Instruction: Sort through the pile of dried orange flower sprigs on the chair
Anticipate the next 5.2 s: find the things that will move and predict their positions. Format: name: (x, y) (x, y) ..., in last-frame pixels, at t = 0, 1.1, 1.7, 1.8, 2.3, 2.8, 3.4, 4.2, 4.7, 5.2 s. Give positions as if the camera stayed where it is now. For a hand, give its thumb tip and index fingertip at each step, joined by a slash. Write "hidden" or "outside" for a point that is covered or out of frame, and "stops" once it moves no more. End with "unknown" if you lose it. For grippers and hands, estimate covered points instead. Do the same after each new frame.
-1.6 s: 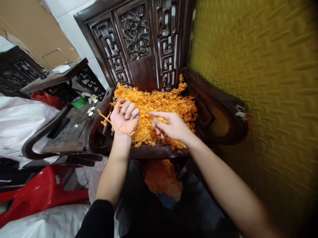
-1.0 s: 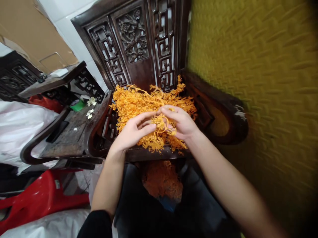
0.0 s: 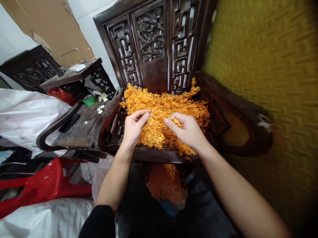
left hand: (150, 115)/(151, 112) (157, 124)/(153, 114) (141, 112)/(135, 107) (144, 114)/(139, 108) (155, 121)/(152, 115) (152, 118)/(151, 114) (155, 118)/(151, 114) (145, 111)/(142, 108) (157, 118)/(155, 114) (152, 112)/(147, 110)
right hand: (164, 120)/(167, 126) (163, 125)/(159, 122) (186, 111)/(190, 116) (184, 110)/(187, 111) (160, 125)/(158, 120) (159, 126)/(157, 120) (159, 126)/(160, 128) (175, 114)/(175, 117) (158, 125)/(159, 122) (165, 125)/(167, 132)

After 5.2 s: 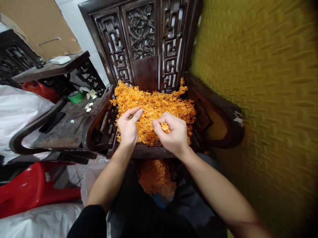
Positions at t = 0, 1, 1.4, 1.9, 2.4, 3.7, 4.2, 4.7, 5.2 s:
small bunch of orange flower sprigs: (151, 122) (137, 125) (148, 116) (152, 124) (149, 124) (151, 123) (142, 125) (149, 122) (146, 124)
left hand: (143, 109)/(138, 107) (139, 113)/(129, 103) (149, 118)/(143, 112) (152, 121)/(151, 123) (150, 113)/(148, 120) (150, 122)/(150, 127) (138, 110)/(135, 114) (146, 112)/(144, 114) (143, 110)/(140, 113)
right hand: (155, 121)/(157, 127) (136, 145)/(134, 144) (149, 118)/(151, 114) (152, 123)/(151, 125) (149, 121)/(153, 126) (152, 118)/(154, 117) (143, 124)/(149, 131) (151, 118)/(152, 125) (144, 123)/(149, 129)

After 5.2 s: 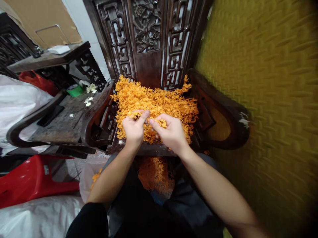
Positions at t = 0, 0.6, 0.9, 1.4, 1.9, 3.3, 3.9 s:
small bunch of orange flower sprigs: (149, 121) (149, 119) (145, 120) (153, 120) (148, 118) (156, 124) (160, 128)
left hand: (147, 106)/(143, 110) (145, 110)/(141, 113) (137, 107)/(131, 110) (152, 116)/(147, 115) (135, 105)/(133, 108) (160, 127)/(151, 135) (162, 137)/(155, 142)
right hand: (147, 121)/(151, 127) (156, 116)/(155, 108) (151, 121)/(152, 126) (157, 114)/(155, 110) (164, 115)/(163, 119) (157, 122)/(155, 119) (156, 127)/(151, 122)

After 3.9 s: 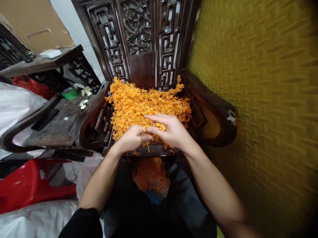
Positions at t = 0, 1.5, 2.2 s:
left hand: (153, 137)/(147, 142) (111, 225)/(120, 216) (155, 135)/(155, 126)

